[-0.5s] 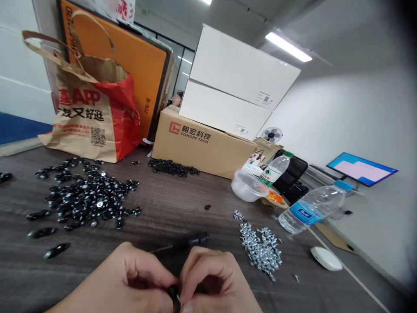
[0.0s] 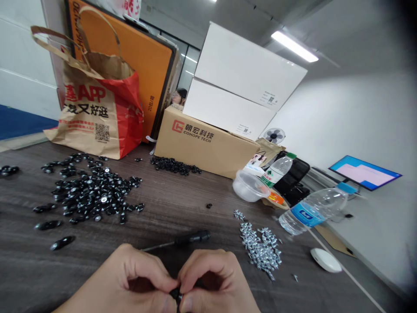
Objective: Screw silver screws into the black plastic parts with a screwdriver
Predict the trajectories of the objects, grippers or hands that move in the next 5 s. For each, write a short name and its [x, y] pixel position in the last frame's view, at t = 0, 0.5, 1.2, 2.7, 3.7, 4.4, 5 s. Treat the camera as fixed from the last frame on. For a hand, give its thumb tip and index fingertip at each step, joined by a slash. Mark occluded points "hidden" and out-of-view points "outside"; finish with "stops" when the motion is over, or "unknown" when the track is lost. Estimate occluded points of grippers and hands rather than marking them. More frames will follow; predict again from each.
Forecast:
black-handled screwdriver: [179, 242] [179, 242] [198, 229] [209, 237] [205, 235] stops
oval black plastic part: [175, 295] [177, 289] [161, 243] [158, 243] [155, 236] stops
small silver screw: [180, 296] [182, 296] [168, 244] [165, 242] [162, 235] stops
left hand: [167, 310]/[159, 304] [176, 304]/[172, 306] [166, 248]/[162, 245] [163, 243]/[161, 246] [158, 238]/[156, 241] [159, 235]/[156, 240] [162, 234]/[159, 243]
right hand: outside/[177, 301] outside/[180, 293] [216, 237]/[211, 228] [246, 222]/[235, 238] [246, 224]/[234, 239] [245, 228]/[234, 238] [242, 228]/[232, 233]

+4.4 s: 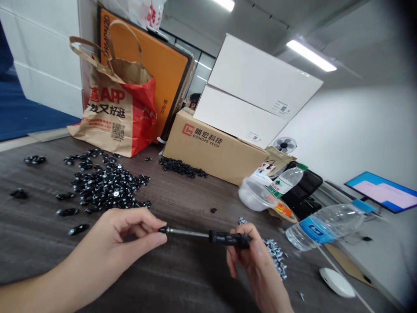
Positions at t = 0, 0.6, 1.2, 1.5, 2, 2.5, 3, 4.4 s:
small silver screw: [169, 230] [169, 231] [169, 230] [167, 226] [168, 230] [168, 230] [168, 230] [164, 222]
right hand: [250, 234]/[239, 244] [247, 235]/[236, 239] [245, 234]/[235, 240] [243, 238]/[234, 239] [246, 236]/[235, 246] [244, 232]/[235, 250] [240, 235]/[234, 246] [240, 239]/[233, 247]

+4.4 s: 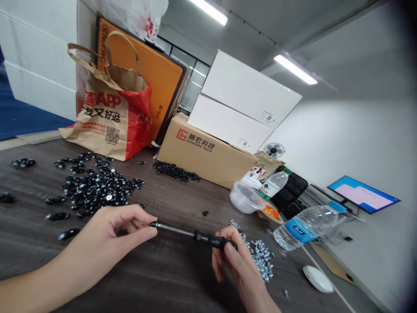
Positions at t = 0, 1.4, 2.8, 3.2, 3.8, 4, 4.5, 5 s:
black-handled screwdriver: [197, 236] [199, 239] [183, 277] stops
oval black plastic part: [152, 224] [155, 234] [157, 259] [158, 260] [163, 256] [165, 257] [170, 269] [171, 279]
small silver screw: [157, 224] [159, 234] hidden hidden hidden hidden hidden hidden
small silver screw: hidden hidden hidden hidden [234, 218] [196, 254] [180, 280] [176, 278]
left hand: [158, 228]/[155, 232] [158, 236]/[156, 240] [155, 256]/[161, 252] [155, 259]/[160, 251] [171, 261]/[167, 256] [169, 259]/[168, 256] [169, 271]/[174, 268] [171, 284]/[176, 293]
right hand: [227, 238]/[222, 247] [231, 235]/[225, 248] [242, 217]/[242, 219] [232, 218]/[234, 220] [233, 209]/[237, 218] [196, 242]/[201, 248] [176, 286]/[184, 276] [169, 293]/[175, 281]

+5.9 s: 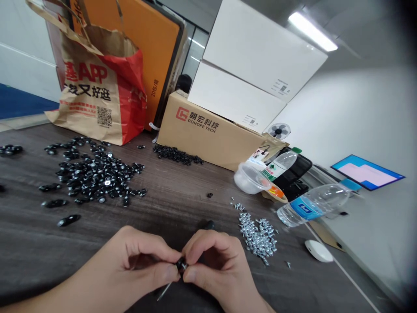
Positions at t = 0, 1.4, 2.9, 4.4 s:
black-handled screwdriver: [185, 261] [220, 221] [213, 218] [208, 211]
small silver screw: [184, 266] [169, 210] [166, 211] [165, 207]
right hand: [179, 280]/[187, 264] [244, 228]/[246, 226] [250, 216]/[237, 219] [240, 212]/[231, 217]

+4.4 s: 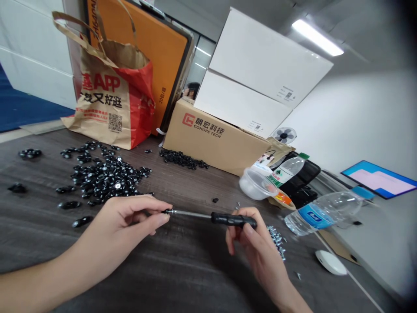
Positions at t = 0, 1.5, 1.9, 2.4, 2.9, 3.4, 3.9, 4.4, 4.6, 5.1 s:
right hand: [247, 219]/[239, 224] [244, 220]/[236, 230] [242, 220]/[235, 230] [241, 220]/[235, 237] [241, 221]/[234, 230] [244, 222]/[237, 237] [242, 221]/[236, 233] [244, 223]/[236, 237] [243, 221]/[237, 240] [241, 221]/[234, 231]

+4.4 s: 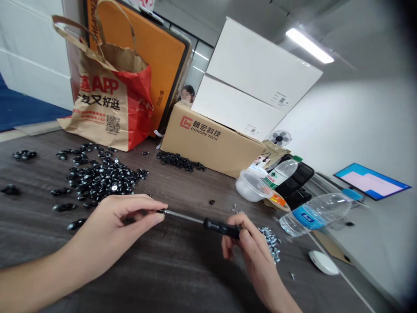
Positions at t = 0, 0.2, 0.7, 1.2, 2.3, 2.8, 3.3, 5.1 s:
black-handled screwdriver: [207, 223] [207, 223] [207, 220] [206, 224] [205, 222] [207, 223] [205, 222] [184, 262]
oval black plastic part: [161, 211] [161, 211] [161, 211] [161, 212] [160, 211] [161, 213] [160, 211] [156, 269]
left hand: [162, 214]/[168, 213] [162, 214]/[168, 211] [162, 214]/[168, 214] [162, 214]/[168, 213] [161, 213]/[166, 212] [162, 216]/[168, 214] [163, 216]/[166, 214] [178, 253]/[187, 267]
right hand: [238, 223]/[231, 238] [238, 221]/[232, 240] [236, 222]/[229, 232] [237, 220]/[232, 241] [235, 222]/[229, 238] [239, 220]/[236, 243] [237, 225]/[229, 235] [216, 202]/[216, 201]

